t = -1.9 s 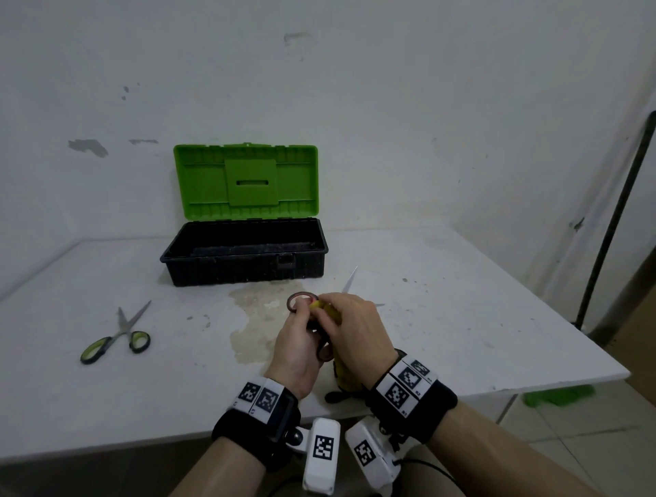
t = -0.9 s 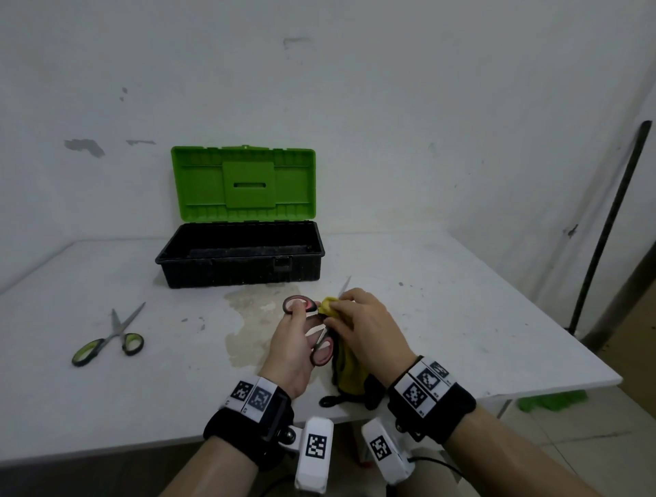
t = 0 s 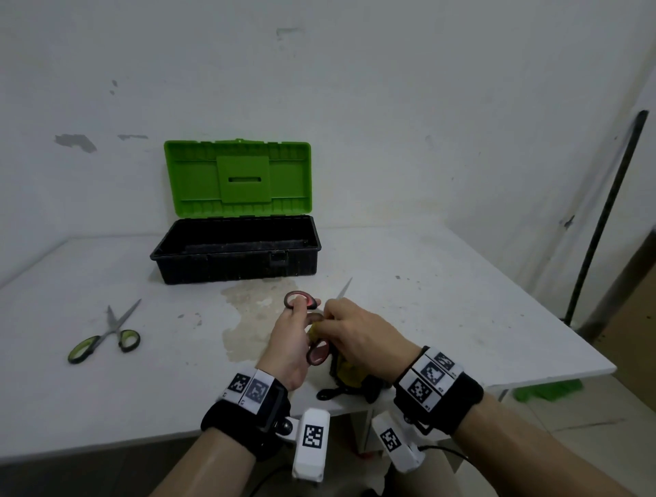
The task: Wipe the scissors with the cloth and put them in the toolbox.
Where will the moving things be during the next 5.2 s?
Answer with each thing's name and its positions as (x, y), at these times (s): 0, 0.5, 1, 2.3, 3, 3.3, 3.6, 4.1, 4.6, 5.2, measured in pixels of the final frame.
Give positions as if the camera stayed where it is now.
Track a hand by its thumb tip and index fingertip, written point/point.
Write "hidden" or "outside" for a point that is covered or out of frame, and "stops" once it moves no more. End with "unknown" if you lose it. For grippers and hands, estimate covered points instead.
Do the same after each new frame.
red-handled scissors: (324, 316) (322, 314) (323, 320) (312, 316) (316, 325) (312, 320) (314, 320) (312, 323) (314, 321) (315, 317)
yellow and black cloth: (352, 373) (355, 369) (354, 383) (362, 354) (350, 366) (351, 355) (349, 360) (349, 354) (360, 345) (350, 360)
left hand: (303, 295)/(323, 302) (299, 297)/(318, 304) (304, 301)/(325, 309) (309, 324)/(296, 306) (311, 329)/(303, 325) stops
right hand: (326, 341)/(316, 339) (330, 325)/(320, 323) (328, 348)/(319, 345) (351, 299)/(344, 300) (324, 323)/(316, 314) (333, 306)/(327, 305) (325, 319)/(320, 314) (335, 309)/(330, 306) (347, 289)/(340, 288) (326, 310)/(326, 310)

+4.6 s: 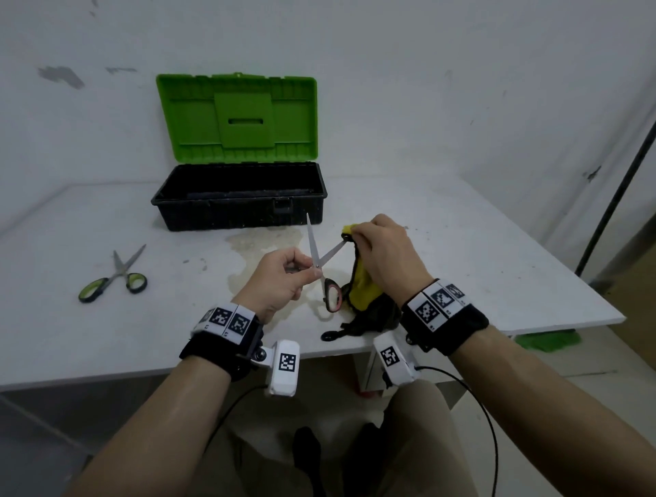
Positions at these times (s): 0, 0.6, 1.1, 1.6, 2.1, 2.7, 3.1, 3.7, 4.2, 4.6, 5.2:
red-handled scissors: (319, 266) (320, 262) (319, 265) (318, 274) (315, 276) (321, 269) (315, 258) (306, 254) (312, 261) (314, 260) (309, 257)
yellow and black cloth: (365, 290) (355, 303) (356, 297) (365, 290) (370, 285) (356, 302) (356, 300) (350, 308) (357, 293) (358, 287) (346, 310)
left hand: (317, 273)/(310, 268) (320, 272)/(310, 267) (318, 272)/(308, 268) (316, 280)/(310, 275) (314, 286)/(306, 277) (315, 277)/(315, 265) (311, 249)/(312, 251) (303, 247)/(313, 254) (307, 252)/(314, 263) (308, 251)/(316, 264) (310, 252)/(320, 261)
right hand: (354, 233)/(347, 233) (332, 254)/(332, 254) (339, 245)/(338, 246) (354, 237)/(354, 241) (366, 230)/(362, 229) (337, 249)/(334, 254) (337, 247)/(336, 251) (319, 254)/(318, 253) (342, 235)/(334, 235) (347, 229)/(339, 228) (326, 250)/(320, 250)

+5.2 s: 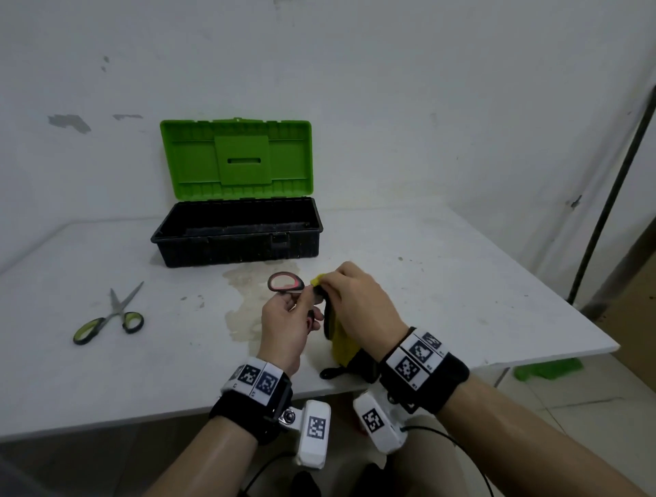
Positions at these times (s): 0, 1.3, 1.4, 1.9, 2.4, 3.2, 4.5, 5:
red-handled scissors: (306, 293) (312, 299) (310, 298) (314, 292) (319, 295) (318, 298) (311, 273) (325, 264)
yellow and black cloth: (344, 346) (339, 354) (339, 355) (347, 356) (350, 360) (353, 354) (370, 305) (374, 282)
left hand: (307, 288)/(317, 296) (297, 288)/(321, 293) (295, 288)/(319, 292) (290, 280)/(312, 282) (298, 283)/(325, 293) (293, 286)/(312, 291) (284, 263)/(301, 269) (297, 266)/(309, 266)
right hand: (323, 287)/(317, 286) (319, 294)/(319, 301) (314, 298)/(311, 302) (322, 298)/(318, 299) (317, 319)/(306, 319) (322, 311)/(317, 313) (367, 278)/(368, 275) (330, 284)/(334, 297)

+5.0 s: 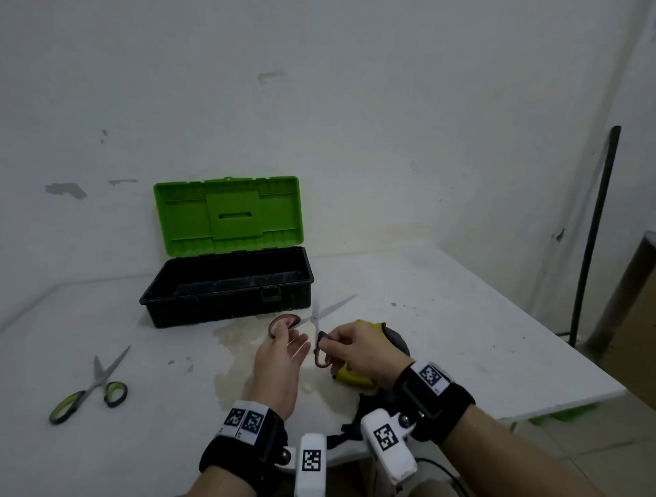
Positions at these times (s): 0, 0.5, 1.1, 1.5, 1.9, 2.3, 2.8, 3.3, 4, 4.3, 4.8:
red-handled scissors: (315, 320) (311, 319) (300, 325) (281, 307) (268, 259) (227, 267) hidden hidden hidden hidden hidden
green-handled scissors: (97, 384) (97, 384) (97, 384) (97, 384) (97, 384) (97, 384) (97, 384) (97, 384) (97, 384) (95, 392) (204, 352)
yellow and black cloth: (365, 371) (365, 371) (365, 371) (365, 371) (365, 371) (365, 371) (365, 371) (365, 371) (365, 371) (336, 408) (284, 421)
left hand: (286, 323)/(299, 322) (291, 340)/(295, 332) (290, 345)/(292, 341) (273, 333)/(276, 329) (177, 263)/(178, 261) (147, 287)/(159, 296) (154, 286)/(167, 290) (137, 302)/(143, 304) (86, 392)/(80, 397) (92, 385)/(75, 379) (200, 378)/(202, 367)
right hand: (321, 341)/(325, 355) (323, 332)/(327, 348) (302, 334)/(314, 341) (273, 332)/(296, 343) (267, 273)/(286, 289) (220, 274)/(241, 275) (202, 300)/(217, 296) (210, 281)/(223, 285) (306, 317)/(311, 315) (371, 339)/(374, 331) (339, 309)/(339, 316)

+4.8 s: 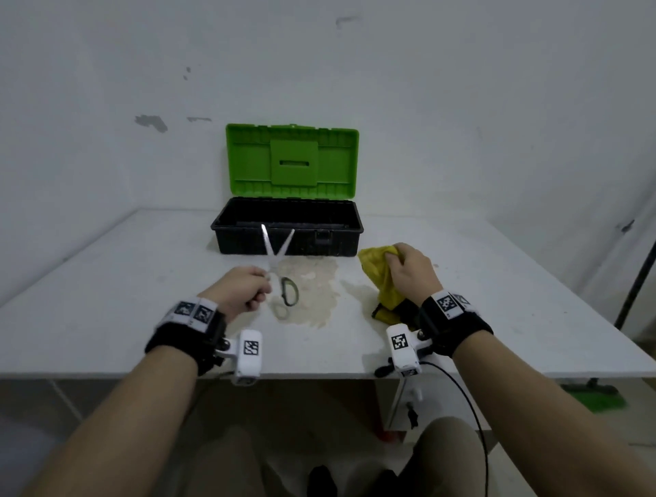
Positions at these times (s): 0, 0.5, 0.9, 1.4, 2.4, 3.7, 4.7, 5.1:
green-handled scissors: (274, 268) (315, 282) (326, 289) (340, 290) (341, 295) (337, 297) (336, 296) (334, 301)
yellow and black cloth: (384, 280) (368, 285) (362, 303) (358, 309) (372, 293) (373, 295) (371, 289) (375, 301)
left hand: (265, 292)/(268, 282) (314, 287)/(316, 298) (325, 289)/(327, 302) (341, 294)/(342, 308) (344, 300)/(340, 313) (340, 300)/(339, 311) (339, 300)/(336, 312) (339, 304)/(332, 314)
right hand: (391, 253)/(389, 261) (372, 241)/(371, 249) (362, 272)/(358, 271) (342, 291)/(346, 274) (365, 261)/(360, 262) (367, 262)/(361, 259) (367, 257)/(362, 257) (368, 264)/(365, 270)

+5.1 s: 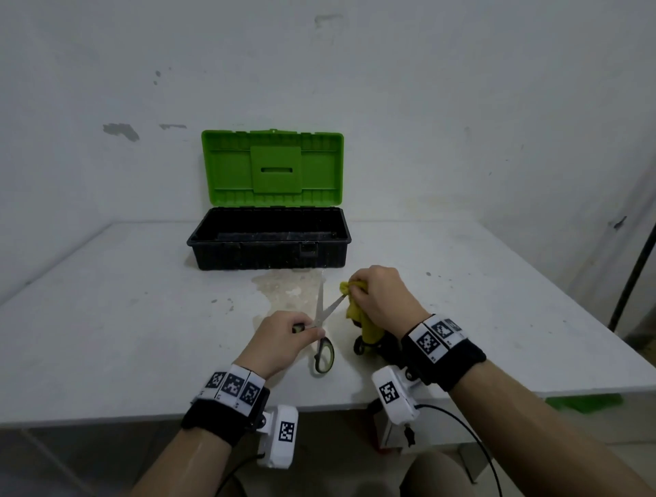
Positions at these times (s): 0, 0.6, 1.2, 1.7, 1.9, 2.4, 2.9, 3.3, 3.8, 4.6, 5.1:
green-handled scissors: (318, 325) (320, 325) (318, 315) (299, 309) (300, 310) (306, 312) (297, 309) (295, 307) (301, 307) (308, 309) (308, 306)
yellow and black cloth: (364, 320) (366, 308) (354, 331) (347, 334) (346, 334) (347, 340) (346, 342) (342, 338) (335, 332) (340, 329) (344, 347)
left hand: (324, 327)/(318, 338) (325, 328)/(322, 338) (308, 319)/(311, 315) (288, 297)/(291, 307) (294, 297)/(299, 308) (301, 295)/(307, 308) (290, 292)/(299, 302) (289, 294)/(299, 312) (301, 304)/(310, 319) (305, 305)/(314, 318) (309, 305)/(318, 319)
right hand: (354, 281)/(351, 287) (361, 273)/(356, 272) (343, 298)/(338, 297) (335, 302)/(330, 299) (332, 305)/(327, 301) (331, 310)/(326, 306) (329, 311)/(323, 306) (325, 307)/(320, 301) (322, 300)/(317, 296) (327, 293)/(323, 291) (322, 305)/(319, 304)

